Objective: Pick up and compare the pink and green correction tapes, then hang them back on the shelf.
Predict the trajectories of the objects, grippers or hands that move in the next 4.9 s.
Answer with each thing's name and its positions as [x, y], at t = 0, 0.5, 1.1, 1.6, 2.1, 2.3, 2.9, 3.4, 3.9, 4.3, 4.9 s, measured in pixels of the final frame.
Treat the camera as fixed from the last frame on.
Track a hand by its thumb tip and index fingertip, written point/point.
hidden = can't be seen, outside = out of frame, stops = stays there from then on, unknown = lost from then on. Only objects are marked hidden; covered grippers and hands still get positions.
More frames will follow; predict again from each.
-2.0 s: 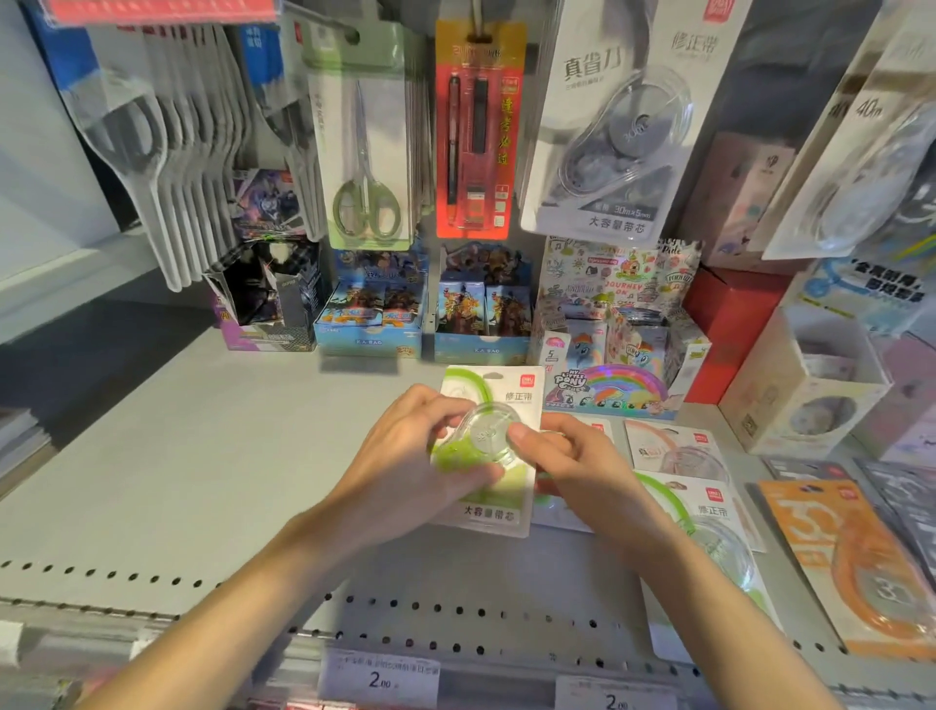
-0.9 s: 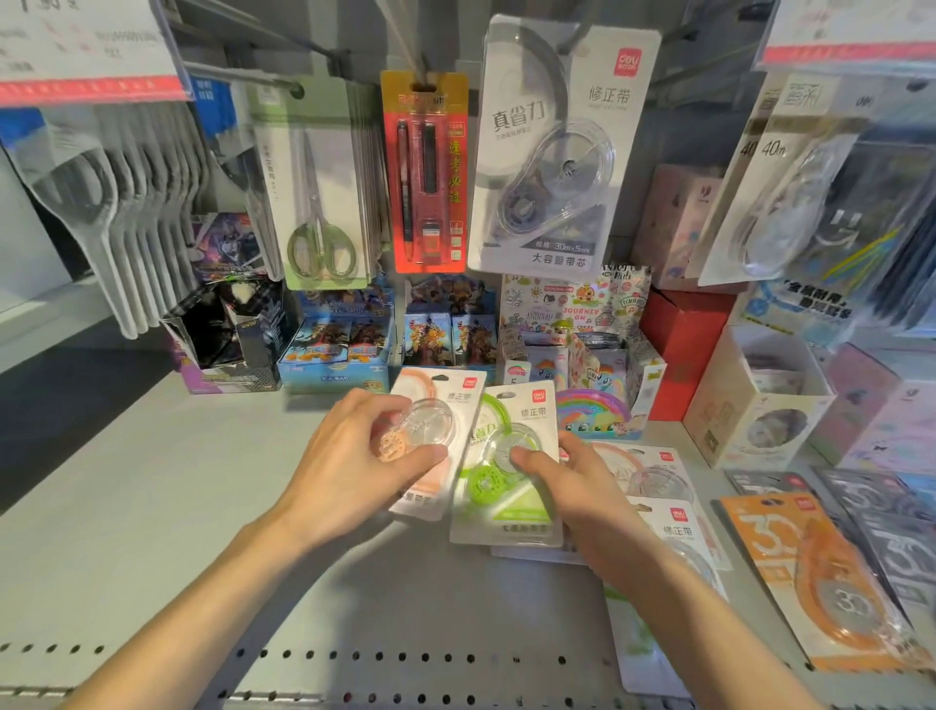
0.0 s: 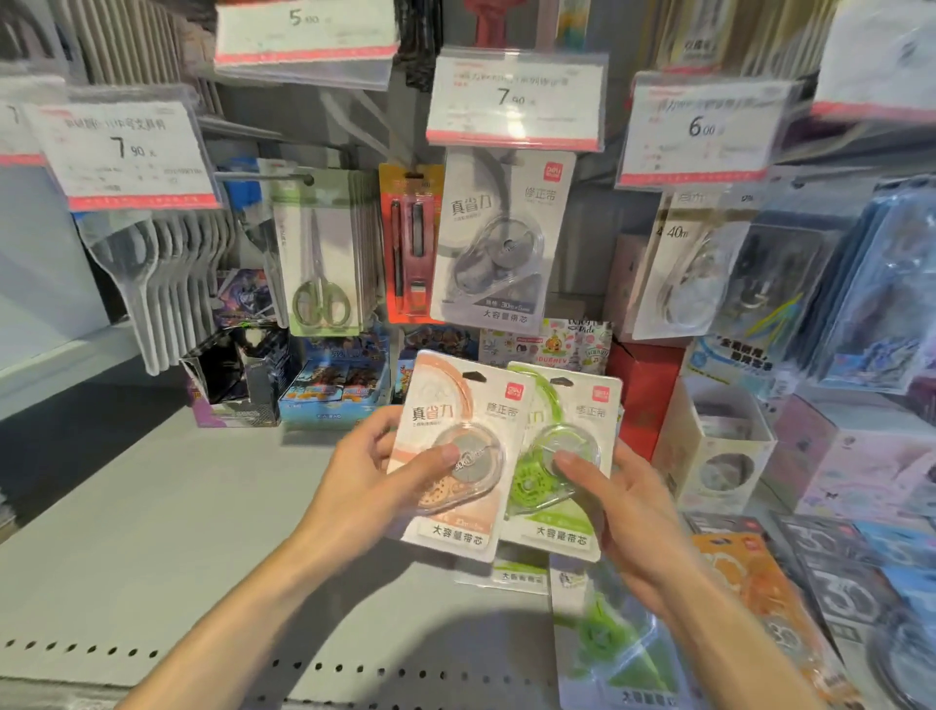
green correction tape pack: [560, 463] [614, 373] [548, 254] [524, 250] [537, 250] [532, 187] [532, 187] hidden hidden hidden hidden
pink correction tape pack: [459, 455] [436, 350] [402, 241] [397, 237] [428, 278] [463, 289] [560, 311] [520, 247] [507, 253] [495, 262] [498, 247]
7.90 price tag in clear holder: [518, 100] [518, 100] [518, 100] [518, 100] [518, 100] [518, 100] [518, 100] [515, 87] [518, 106] [511, 134] [511, 134]
left hand: [455, 458]/[434, 421] [432, 356]/[405, 309] [392, 237]/[361, 177] [393, 243]/[359, 179] [427, 279]/[395, 235] [457, 290]/[428, 254] [472, 215]/[460, 173] [477, 166]/[466, 122] [467, 193]/[463, 149] [462, 228]/[440, 190] [482, 227]/[456, 198]
right hand: [557, 464]/[553, 428] [615, 381]/[616, 338] [542, 268]/[560, 232] [513, 242]/[534, 223] [548, 267]/[571, 258] [596, 284]/[605, 269] [587, 300]/[599, 285] [544, 244]/[569, 213] [527, 224]/[556, 219] [521, 256]/[558, 220] [515, 231]/[534, 212]

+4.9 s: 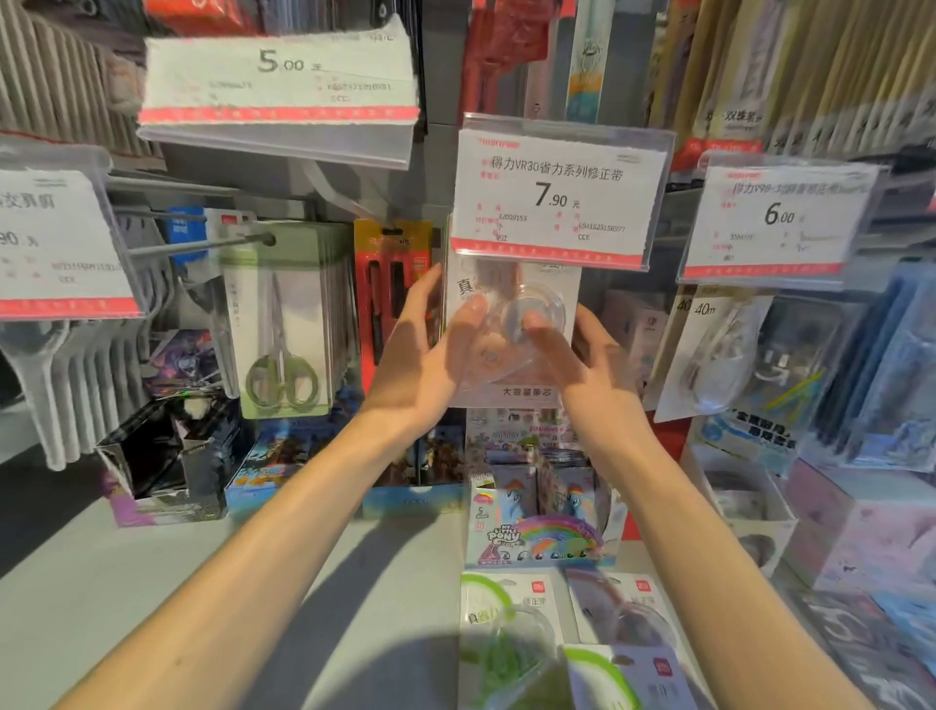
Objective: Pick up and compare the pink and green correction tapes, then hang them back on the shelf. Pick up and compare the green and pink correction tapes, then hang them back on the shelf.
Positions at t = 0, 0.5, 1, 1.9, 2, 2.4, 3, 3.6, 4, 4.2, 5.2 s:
green correction tape pack: [629, 685] [629, 685] [629, 685] [639, 706] [627, 673] [627, 648] [659, 656] [636, 639] [673, 573] [679, 530] [671, 349]
green correction tape pack: [510, 644] [510, 644] [510, 644] [510, 644] [510, 644] [514, 660] [515, 655] [573, 624] [554, 541] [507, 489] [461, 346]
left hand: [484, 299]/[448, 261] [458, 321]/[441, 302] [487, 538]/[496, 539] [577, 579]/[568, 582] [566, 563]/[560, 563] [538, 620]/[507, 596] [548, 663]/[504, 595] [589, 635]/[527, 525] [543, 563]/[512, 496] [499, 516]/[460, 436] [420, 398]/[384, 287]
right hand: [530, 309]/[546, 283] [550, 334]/[555, 318] [645, 514]/[635, 517] [656, 630]/[666, 588] [631, 623]/[636, 584] [624, 616]/[633, 591] [648, 613]/[658, 594] [585, 597]/[583, 554] [614, 541]/[596, 489] [636, 504]/[626, 453] [579, 343]/[588, 294]

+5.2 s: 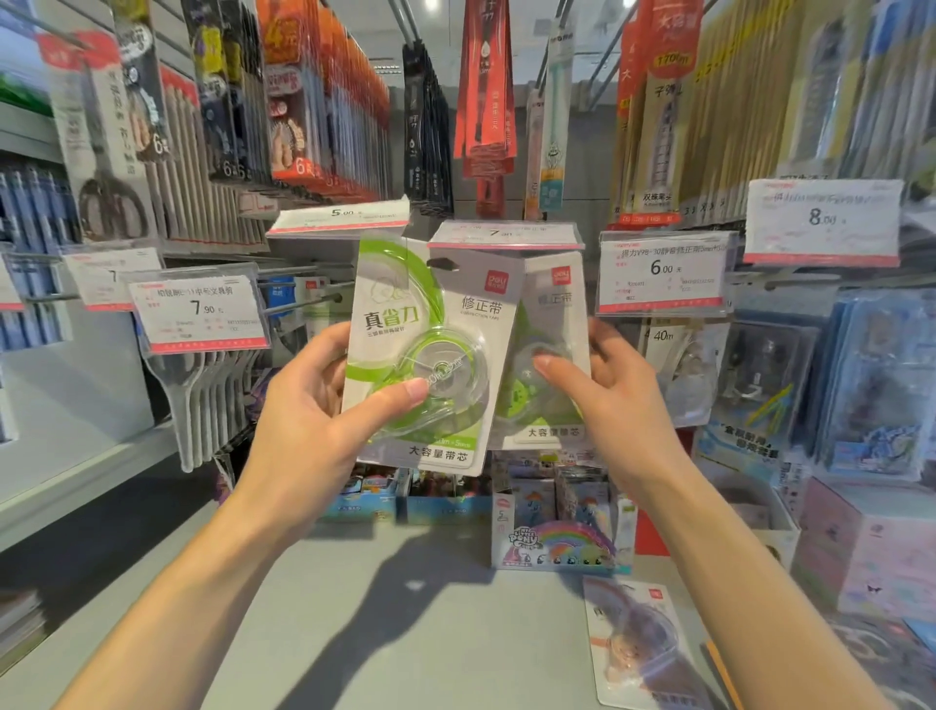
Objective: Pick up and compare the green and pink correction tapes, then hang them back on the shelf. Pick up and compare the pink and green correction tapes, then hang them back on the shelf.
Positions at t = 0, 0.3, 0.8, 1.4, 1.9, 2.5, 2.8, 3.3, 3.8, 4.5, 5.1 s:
green correction tape pack: [538, 353] [532, 351] [524, 351] [445, 370] [445, 370] [445, 370] hidden hidden hidden hidden hidden
green correction tape pack: [430, 356] [423, 358] [422, 378] [498, 406] [530, 394] [513, 358] [514, 360] [498, 359] stops
pink correction tape pack: [643, 644] [643, 644] [643, 644] [643, 644] [643, 644] [643, 644] [643, 644] [643, 644] [643, 644] [642, 646] [619, 600]
7.90 price tag in clear holder: [506, 236] [506, 236] [506, 236] [506, 236] [506, 262] [506, 243] [506, 259] [507, 266] [503, 283] stops
left hand: [416, 391]/[398, 326] [425, 398]/[392, 327] [421, 407]/[400, 350] [493, 428]/[480, 387] [464, 301]/[468, 302] [457, 264]/[463, 278] [461, 289]/[470, 302] [467, 301]/[473, 315] [490, 421]/[497, 423] [662, 664]/[611, 602] [626, 621]/[595, 562]
right hand: [537, 361]/[549, 327] [526, 354]/[542, 323] [527, 342]/[536, 348] [529, 410]/[542, 386] [565, 388]/[575, 356] [540, 327]/[561, 307] [531, 342]/[552, 339] [523, 353]/[533, 371] [612, 457]/[607, 452] [724, 628]/[715, 625] [648, 588]/[640, 588]

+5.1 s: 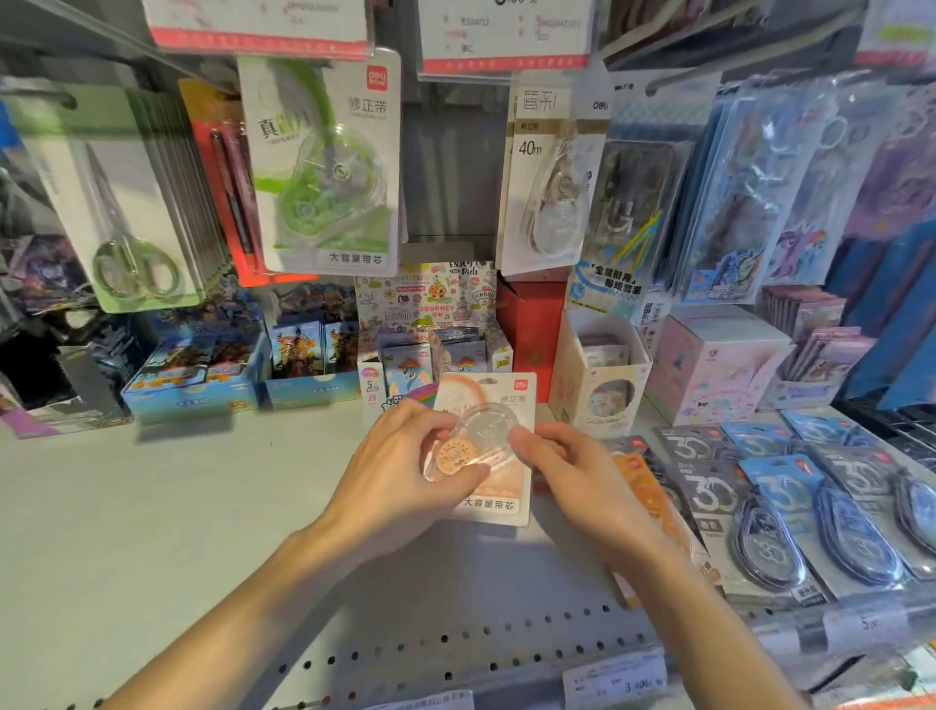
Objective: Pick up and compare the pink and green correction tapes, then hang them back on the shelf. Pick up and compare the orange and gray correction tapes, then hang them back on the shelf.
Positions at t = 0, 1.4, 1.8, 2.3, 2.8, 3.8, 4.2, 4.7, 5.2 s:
pink correction tape pack: [481, 448] [347, 174] [305, 150] [314, 176] [327, 183] [319, 171] stops
orange correction tape pack: [655, 520] [655, 520] [655, 520] [655, 520] [655, 520] [655, 520] [655, 520] [655, 520] [701, 521]
7.90 price tag in clear holder: [256, 25] outside outside outside stops
left hand: [489, 465]/[464, 416] outside outside [245, 140]/[216, 108] [292, 147]/[281, 122] [226, 219]/[230, 198] [336, 376]/[340, 381] [572, 468]/[563, 462] [594, 456]/[580, 451]
right hand: [514, 432]/[508, 433] [375, 195]/[393, 163] [336, 157]/[355, 118] [346, 166]/[401, 136] [345, 131]/[402, 104] [432, 240]/[443, 231] [566, 373]/[560, 381] [675, 465]/[672, 468] [674, 494]/[677, 484]

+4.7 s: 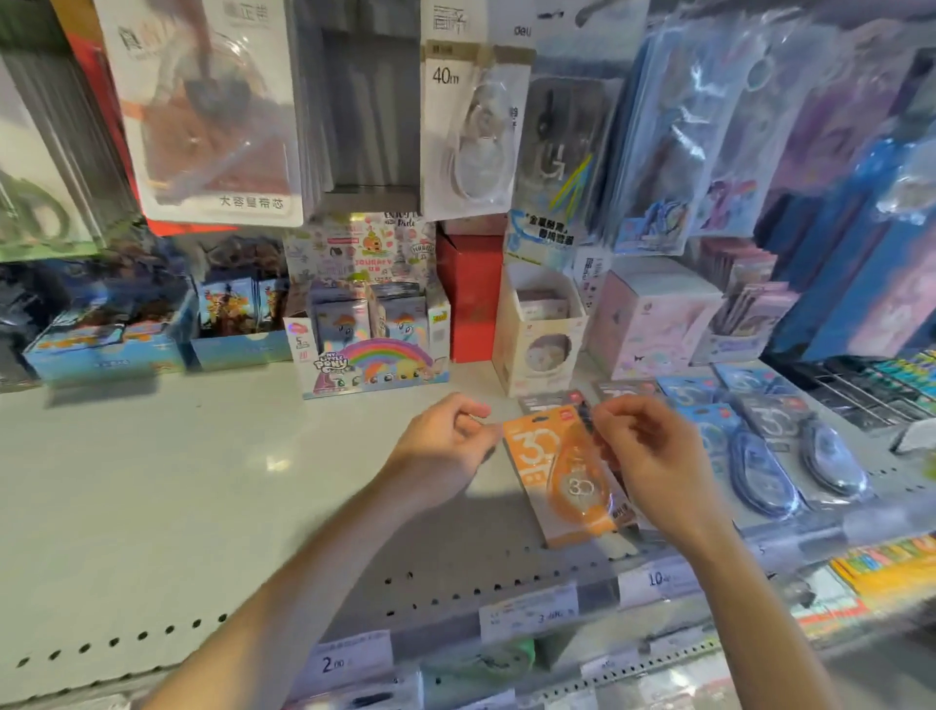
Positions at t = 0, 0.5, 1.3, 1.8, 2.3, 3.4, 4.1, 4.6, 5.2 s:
orange correction tape pack: [565, 474] [562, 468] [467, 403] [414, 402] [371, 400] [296, 263] [285, 196] [207, 34] [197, 35]
gray correction tape pack: [559, 404] [559, 404] [559, 404] [503, 440] [443, 418] [309, 186] [456, 20] [466, 68] [373, 30]
left hand: [500, 420]/[494, 415] [526, 409]/[514, 405] [477, 404]/[472, 376] [414, 399]/[407, 376] [366, 386]/[358, 372] [312, 248]/[280, 199] [276, 190]/[246, 107] outside outside
right hand: [599, 414]/[595, 417] [598, 442]/[601, 432] [559, 413]/[561, 402] [506, 448]/[542, 417] [483, 429]/[505, 381] [405, 283]/[422, 213] [508, 134]/[529, 50] [492, 158]/[524, 72] [402, 78]/[448, 6]

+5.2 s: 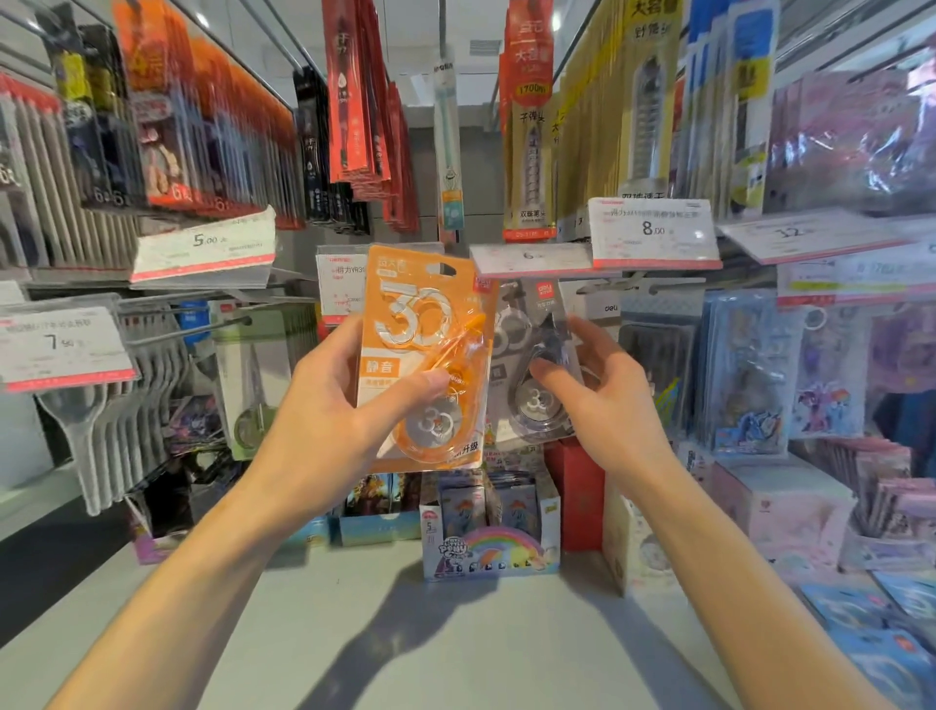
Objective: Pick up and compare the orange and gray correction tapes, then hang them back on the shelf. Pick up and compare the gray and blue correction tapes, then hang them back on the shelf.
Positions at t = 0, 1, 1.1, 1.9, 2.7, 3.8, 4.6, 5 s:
pink correction tape pack: [401, 369] [401, 369] [401, 369] hidden hidden [402, 380] [405, 389] [405, 389]
orange correction tape pack: [423, 359] [511, 414] [522, 411] [570, 412] [517, 368] [507, 354] [510, 376] [510, 376]
gray correction tape pack: [528, 363] hidden hidden [533, 316] hidden hidden hidden hidden
6.00 price tag in clear holder: [532, 261] [532, 261] [532, 261] [537, 263] [532, 261] [561, 276] hidden hidden
left hand: [438, 374]/[428, 318] [521, 427]/[500, 382] [526, 429]/[508, 385] [495, 320]/[492, 292] [481, 320]/[484, 292] [410, 376]/[362, 338] [396, 607]/[399, 603] [600, 657]/[602, 655]
right hand: [533, 358]/[562, 314] [548, 423]/[541, 407] [555, 426]/[553, 411] [604, 409]/[599, 399] [546, 352]/[556, 346] [512, 385]/[529, 358] [629, 641]/[622, 636] [841, 675]/[836, 694]

